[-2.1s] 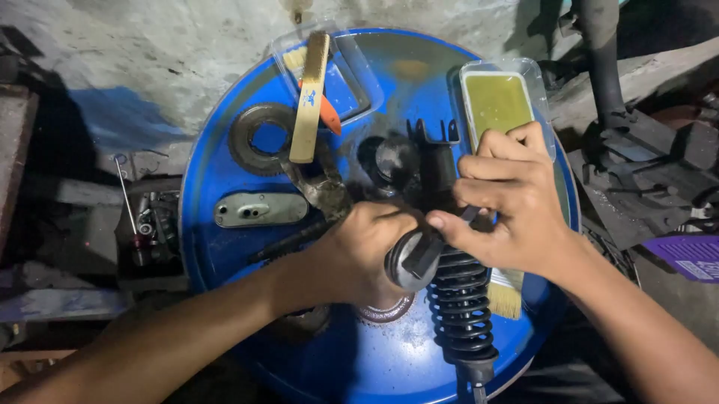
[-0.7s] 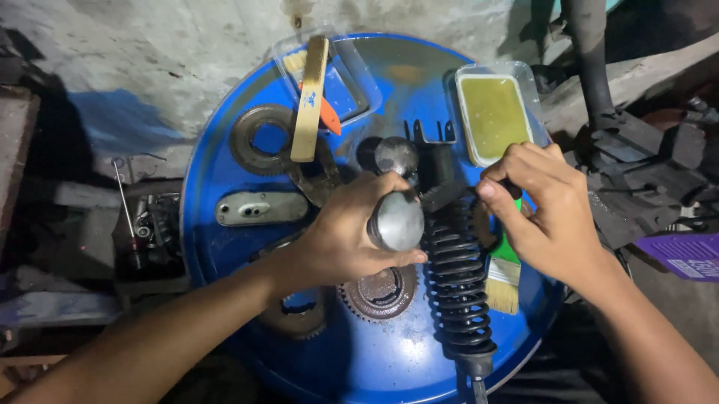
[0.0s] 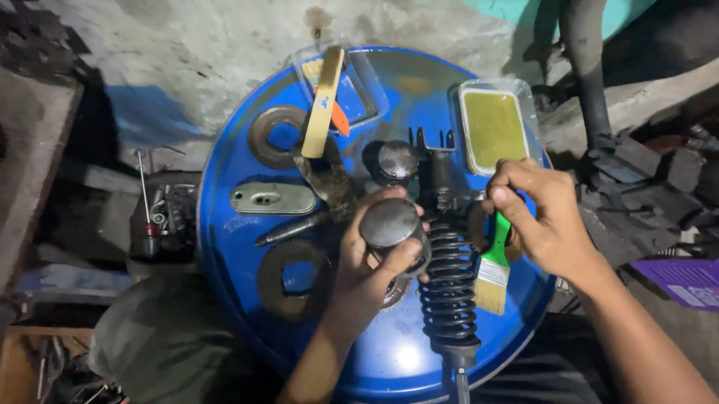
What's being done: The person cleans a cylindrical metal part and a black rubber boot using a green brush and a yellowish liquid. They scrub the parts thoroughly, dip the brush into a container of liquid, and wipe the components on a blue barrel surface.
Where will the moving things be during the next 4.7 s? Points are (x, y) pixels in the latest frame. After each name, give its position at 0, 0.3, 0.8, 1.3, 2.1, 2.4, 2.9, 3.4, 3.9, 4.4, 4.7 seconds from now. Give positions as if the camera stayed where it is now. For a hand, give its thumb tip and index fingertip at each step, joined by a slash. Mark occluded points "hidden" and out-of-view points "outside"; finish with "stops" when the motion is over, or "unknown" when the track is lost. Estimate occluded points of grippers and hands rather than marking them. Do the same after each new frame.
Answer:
cylindrical metal piston: (392, 229) (394, 242) (388, 234) (391, 230) (369, 244) (366, 245) (373, 249) (370, 238) (383, 268) (375, 261) (365, 252)
small black wire brush: (481, 198) (470, 215) (464, 217) (454, 232) (432, 273) (440, 266) (450, 233) (463, 225) (454, 247) (504, 177) (599, 146)
left hand: (417, 242)/(403, 196) (437, 252)/(408, 216) (422, 254)/(398, 209) (384, 236)/(388, 203) (342, 223)/(373, 213) (341, 230)/(370, 221) (354, 238)/(377, 222) (402, 254)/(371, 209) (414, 268)/(392, 244) (418, 261)/(385, 235) (413, 258)/(384, 231)
right hand: (494, 189)/(493, 210) (460, 209)/(493, 227) (446, 210)/(494, 227) (428, 236)/(483, 245) (395, 267)/(447, 293) (405, 254)/(461, 286) (426, 228)/(485, 257) (443, 222)/(497, 241) (429, 247)/(487, 255) (497, 181)/(514, 197) (618, 163)/(611, 141)

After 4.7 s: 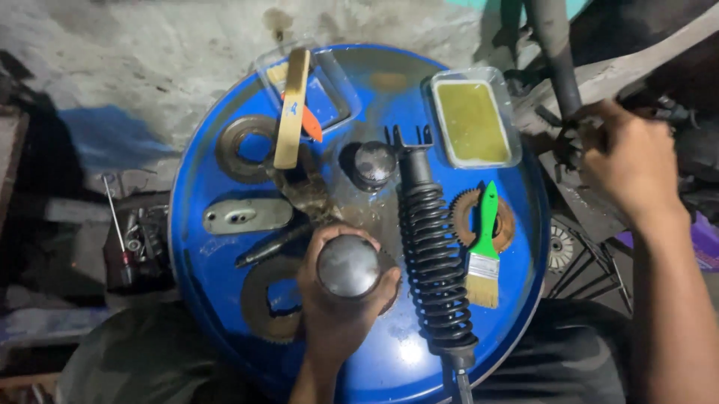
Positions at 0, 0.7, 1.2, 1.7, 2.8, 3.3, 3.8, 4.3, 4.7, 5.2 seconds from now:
cylindrical metal piston: (347, 268) (355, 268) (361, 263) (367, 265) (356, 259) (367, 278) (365, 279) (388, 285) (376, 265) (372, 238)
small black wire brush: (573, 128) (552, 158) (551, 155) (424, 257) (420, 225) (419, 282) (424, 278) (431, 232) (434, 242) (446, 219)
left hand: (397, 268)/(364, 244) (402, 272)/(370, 243) (411, 271)/(376, 239) (417, 274)/(387, 243) (390, 266)/(357, 227) (398, 268)/(375, 248) (385, 263)/(372, 249) (394, 265)/(386, 261) (384, 259)/(391, 240) (367, 238)/(389, 208)
right hand: (593, 143)/(584, 121) (563, 159)/(549, 159) (560, 165)/(554, 163) (427, 264)/(425, 256) (421, 228)/(431, 235) (386, 289)/(430, 286) (387, 276)/(434, 288) (397, 239)/(442, 249) (397, 246)/(443, 256) (400, 213)/(451, 237)

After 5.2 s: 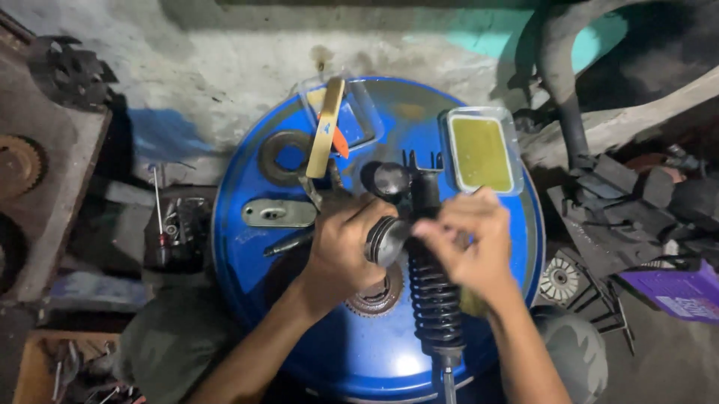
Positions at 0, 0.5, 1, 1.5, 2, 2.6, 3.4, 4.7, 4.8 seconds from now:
cylindrical metal piston: (386, 241) (385, 247) (388, 255) (383, 252) (382, 253) (380, 249) (381, 253) (382, 262) (382, 266)
small black wire brush: (447, 233) (443, 236) (431, 265) (424, 265) (437, 251) (424, 269) (437, 245) (438, 244) (445, 233)
left hand: (382, 241)/(403, 219) (388, 244)/(401, 227) (401, 252)/(402, 236) (402, 241)/(395, 235) (388, 261)/(395, 231) (403, 244)/(391, 234) (403, 243)/(392, 233) (400, 273)/(402, 251) (401, 273)/(402, 253)
right hand: (411, 224)/(451, 249) (423, 226)/(450, 252) (397, 247)/(430, 277) (394, 248)/(426, 277) (414, 233)/(442, 266) (396, 245)/(426, 277) (419, 229)/(449, 265) (435, 229)/(446, 265) (449, 219)/(462, 254)

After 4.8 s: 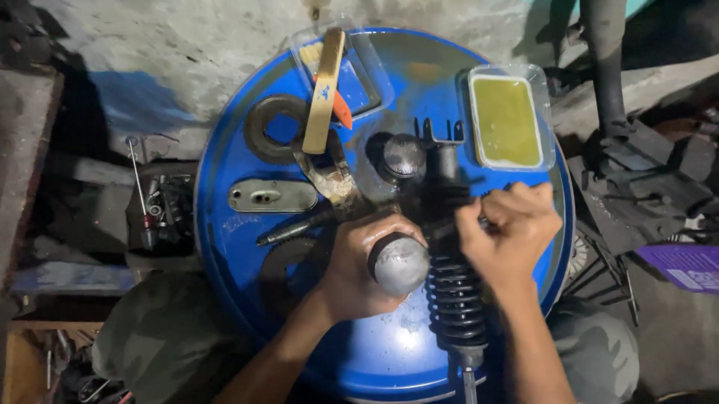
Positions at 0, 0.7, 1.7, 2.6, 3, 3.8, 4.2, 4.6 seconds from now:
cylindrical metal piston: (399, 265) (394, 260) (387, 258) (398, 258) (396, 251) (398, 272) (400, 284) (406, 283)
small black wire brush: (470, 218) (461, 259) (450, 270) (473, 243) (464, 255) (468, 271) (469, 275) (480, 261)
left hand: (422, 273)/(423, 248) (422, 280)/(418, 249) (415, 277)/(410, 258) (429, 270)/(412, 255) (431, 262)/(406, 245) (430, 297)/(421, 267) (423, 316)/(405, 284) (432, 315)/(423, 287)
right hand: (475, 200)/(490, 242) (455, 233)/(477, 278) (443, 240)/(467, 288) (468, 223)/(480, 267) (457, 233)/(474, 278) (467, 252)/(486, 286) (463, 242)/(487, 289) (475, 235)/(495, 283)

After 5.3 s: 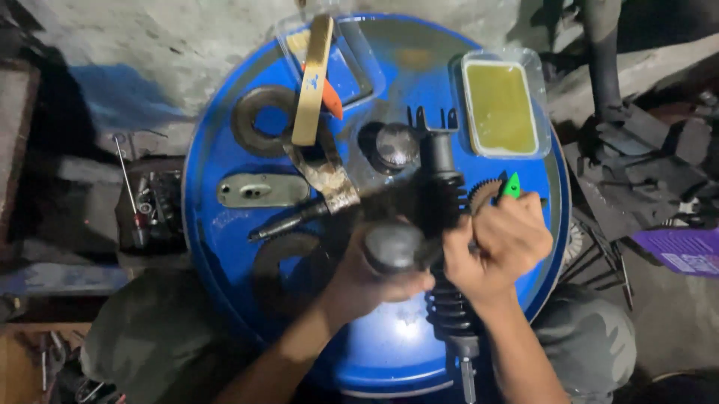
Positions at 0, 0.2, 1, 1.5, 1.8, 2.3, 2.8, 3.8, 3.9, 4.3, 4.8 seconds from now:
cylindrical metal piston: (392, 248) (394, 237) (394, 249) (390, 250) (392, 253) (402, 260) (394, 261) (388, 258) stops
small black wire brush: (470, 238) (471, 221) (440, 257) (450, 245) (453, 240) (470, 238) (455, 263) (455, 258) (465, 236) (457, 256) (448, 269)
left hand: (432, 283)/(418, 262) (443, 253)/(425, 234) (378, 212)/(401, 231) (361, 213)/(405, 242) (370, 223)/(410, 244) (439, 276)/(418, 246) (429, 284)/(402, 258) (430, 276)/(404, 253) (420, 276)/(410, 252) (421, 269)/(405, 247) (418, 278)/(406, 252)
right hand: (468, 212)/(478, 258) (481, 197)/(484, 242) (432, 224)/(452, 274) (445, 212)/(464, 266) (451, 210)/(470, 261) (467, 210)/(475, 251) (443, 230)/(477, 277) (447, 232)/(477, 278) (460, 203)/(482, 256) (448, 228)/(474, 278) (435, 236)/(467, 284)

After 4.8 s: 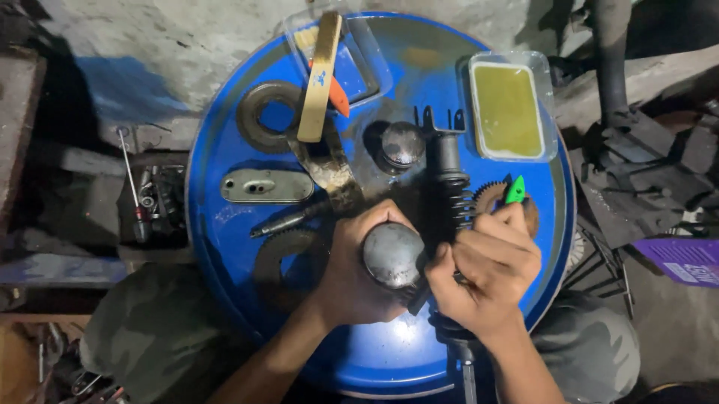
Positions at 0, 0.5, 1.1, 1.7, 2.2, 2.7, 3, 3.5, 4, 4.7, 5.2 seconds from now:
cylindrical metal piston: (393, 256) (396, 256) (392, 249) (400, 253) (386, 236) (407, 244) (399, 251) (395, 253) (394, 233) (396, 241) (402, 253)
small black wire brush: (454, 270) (470, 263) (450, 268) (544, 198) (539, 216) (597, 271) (582, 278) (571, 302) (532, 334) (559, 281) hidden
green-handled paintbrush: (516, 192) (516, 192) (516, 192) (516, 192) (510, 240) (588, 255) (546, 237) (533, 245) (501, 274) (509, 246) (533, 221)
left hand: (423, 279)/(411, 252) (424, 277)/(412, 245) (428, 269)/(408, 237) (440, 253)/(415, 222) (422, 231)/(399, 206) (418, 251)/(418, 214) (409, 256)/(413, 217) (413, 255)/(411, 213) (413, 257)/(406, 214) (419, 258)/(407, 223) (405, 260)/(409, 224)
right hand: (442, 236)/(472, 286) (465, 224)/(493, 282) (438, 233)/(472, 285) (504, 202)/(531, 197) (503, 228)/(513, 231) (626, 229)/(626, 214) (547, 215)/(536, 225) (538, 230)/(537, 227) (513, 265)/(517, 256) (534, 232)/(529, 213) (549, 210)/(577, 180)

